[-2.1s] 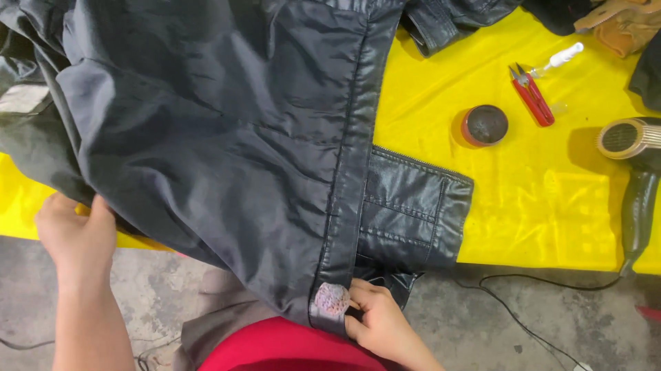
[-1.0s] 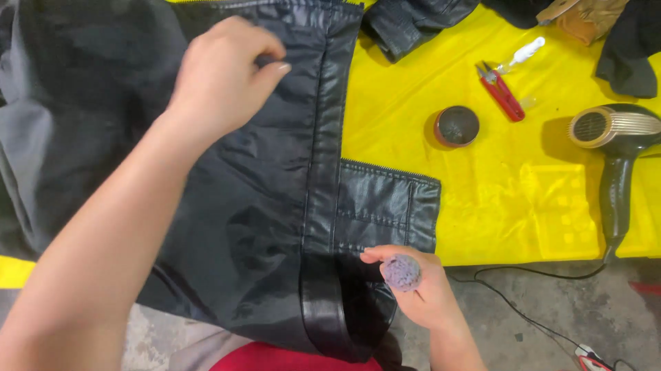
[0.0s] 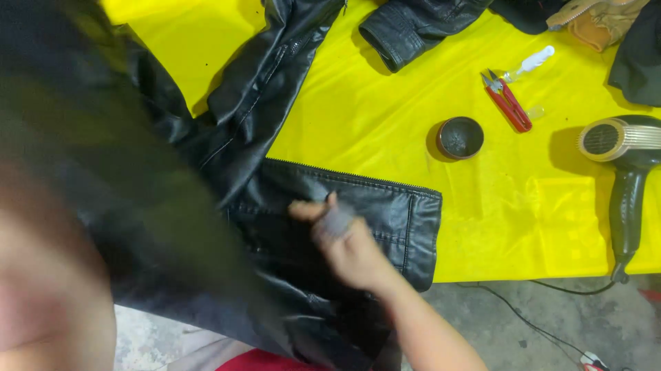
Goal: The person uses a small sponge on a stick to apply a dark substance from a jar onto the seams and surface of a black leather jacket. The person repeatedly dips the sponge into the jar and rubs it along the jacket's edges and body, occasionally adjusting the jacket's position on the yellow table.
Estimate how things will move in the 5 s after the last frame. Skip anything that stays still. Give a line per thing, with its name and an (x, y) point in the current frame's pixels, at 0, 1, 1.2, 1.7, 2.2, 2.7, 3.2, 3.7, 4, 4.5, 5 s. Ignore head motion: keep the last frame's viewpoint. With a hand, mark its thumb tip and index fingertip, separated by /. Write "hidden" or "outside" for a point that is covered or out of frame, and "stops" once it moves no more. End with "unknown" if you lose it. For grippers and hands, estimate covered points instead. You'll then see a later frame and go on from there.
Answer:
black leather jacket: (165, 206) (208, 168) (206, 166) (195, 162) (192, 170) (206, 183) (219, 179) stops
small sponge on a wooden stick: (335, 225) (446, 238) (352, 216) (418, 170) (397, 103) (395, 101) (478, 137) (470, 144) (390, 183) (338, 165) (341, 179)
left hand: (279, 18)/outside (352, 96)/(348, 82) (361, 118)/(354, 79) (323, 89)/(322, 55) (311, 133)/(311, 96) (321, 179)/(320, 138) (321, 265)/(335, 222) (319, 268)/(332, 226) (330, 272)/(330, 230) (328, 280)/(329, 231) (328, 281)/(329, 230)
right hand: (317, 226)/(297, 214) (387, 250)/(364, 248) (323, 238)/(302, 240) (375, 193)/(340, 210) (362, 124)/(347, 117) (365, 124)/(350, 120) (509, 173)/(509, 159) (509, 175)/(498, 160) (437, 194)/(423, 184) (384, 167)/(371, 162) (383, 175)/(374, 174)

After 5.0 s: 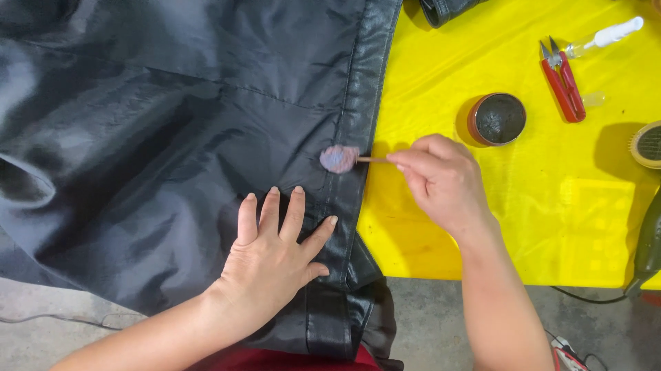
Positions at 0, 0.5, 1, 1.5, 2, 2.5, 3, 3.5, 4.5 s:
small sponge on a wooden stick: (352, 159) (344, 194) (360, 142) (362, 134) (465, 76) (429, 85) (393, 138) (381, 183) (375, 187)
left hand: (324, 270)/(331, 216) (323, 269)/(331, 217) (323, 269)/(331, 217) (323, 270)/(331, 217) (343, 165)/(346, 137) (325, 150)/(328, 101) (390, 147)/(397, 87) (375, 180)/(406, 163) (373, 190)/(389, 160)
right hand: (402, 160)/(392, 158) (404, 183)/(384, 188) (411, 148)/(403, 145) (414, 142)/(403, 139) (399, 137)/(388, 131) (379, 126)/(366, 114) (386, 198)/(385, 176) (393, 214)/(396, 199) (387, 236)/(366, 225)

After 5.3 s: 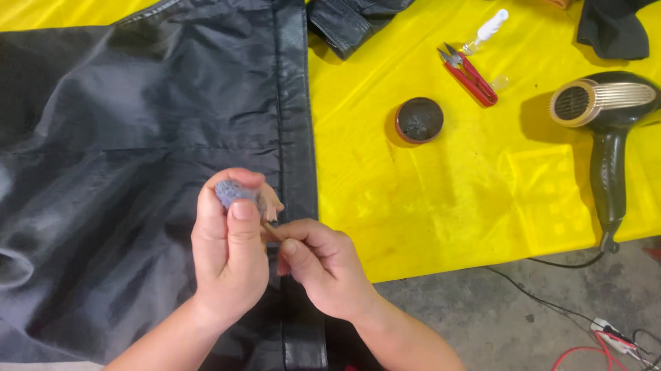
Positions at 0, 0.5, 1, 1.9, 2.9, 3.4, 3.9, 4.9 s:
small sponge on a wooden stick: (255, 211) (266, 223) (282, 210) (426, 123) (305, 175) (308, 123) (302, 154) (301, 119)
left hand: (241, 202)/(257, 186) (269, 217)/(275, 212) (278, 222)/(283, 169) (281, 240)/(278, 199) (281, 204)/(271, 159) stops
right hand: (286, 246)/(268, 240) (298, 257)/(305, 213) (315, 249)/(298, 211) (450, 159)/(430, 127) (340, 173)/(322, 170) (340, 132)/(328, 120) (333, 153)/(327, 153) (339, 123)/(335, 121)

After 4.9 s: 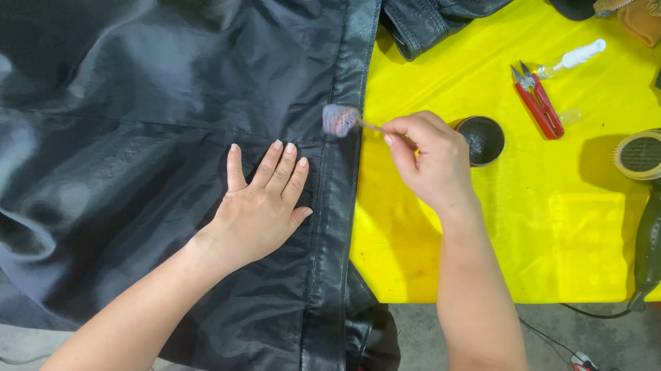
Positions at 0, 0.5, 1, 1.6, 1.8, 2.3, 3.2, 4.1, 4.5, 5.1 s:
small sponge on a wooden stick: (351, 122) (336, 155) (335, 157) (343, 202) (335, 182) (347, 150) (464, 141) (361, 162) (367, 152) (437, 139)
left hand: (311, 210)/(306, 161) (321, 163)/(333, 135) (313, 176)/(305, 144) (309, 242)/(305, 187) (308, 241)/(305, 186) (311, 241)/(307, 184) (309, 242)/(303, 186) (310, 245)/(316, 198) stops
right hand: (392, 134)/(388, 132) (371, 165)/(368, 157) (374, 165)/(350, 152) (379, 203)/(366, 198) (376, 181)/(356, 177) (387, 160)/(371, 154) (499, 172)/(487, 159) (404, 170)/(384, 165) (401, 169)/(392, 159) (467, 171)/(459, 158)

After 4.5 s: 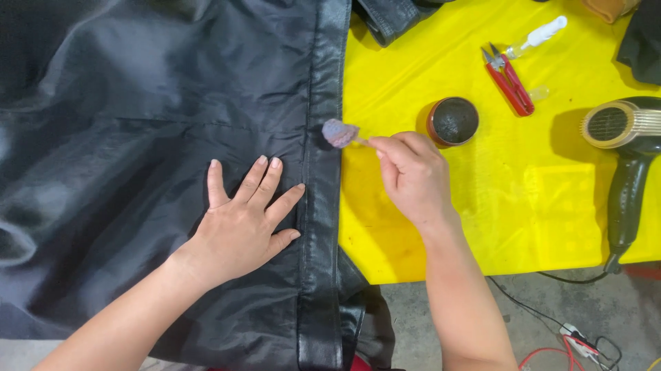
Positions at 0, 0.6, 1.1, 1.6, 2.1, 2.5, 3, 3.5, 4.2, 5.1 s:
small sponge on a wooden stick: (348, 136) (413, 118) (469, 128) (459, 127) (366, 190) (352, 139) (342, 180) (344, 181) (464, 124) (332, 179)
left hand: (299, 231)/(300, 185) (298, 232)/(302, 183) (323, 284)/(336, 229) stops
right hand: (382, 150)/(373, 141) (444, 147)/(436, 135) (503, 153)/(492, 142) (491, 151)/(477, 138) (403, 197)/(388, 188) (391, 146)/(376, 136) (381, 174)/(361, 174) (383, 182)/(364, 176) (497, 152)/(487, 137) (370, 173)/(356, 172)

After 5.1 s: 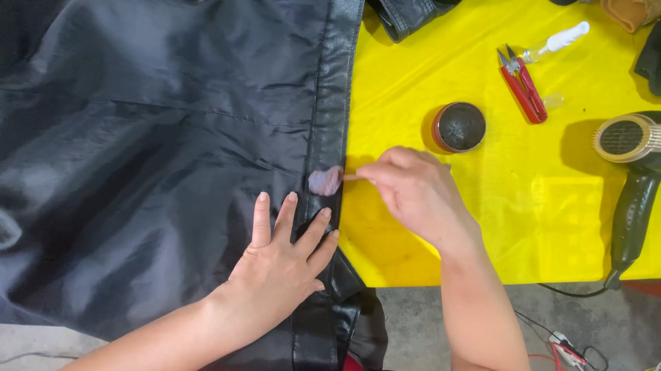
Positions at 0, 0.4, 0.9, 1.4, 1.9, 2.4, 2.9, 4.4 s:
small sponge on a wooden stick: (334, 179) (332, 173) (332, 146) (331, 135) (336, 126) (333, 129) (472, 136) (320, 216)
left hand: (321, 289)/(337, 233) (320, 289)/(338, 233) (320, 289)/(338, 233) (319, 290)/(338, 234) (320, 290)/(337, 232) (320, 289)/(337, 233) (316, 291)/(334, 233) (315, 305)/(325, 254)
right hand: (374, 176)/(360, 174) (370, 171)/(357, 169) (371, 148)/(361, 145) (368, 143)/(358, 136) (373, 140)/(368, 137) (371, 142)/(364, 139) (510, 167)/(500, 152) (360, 214)/(345, 206)

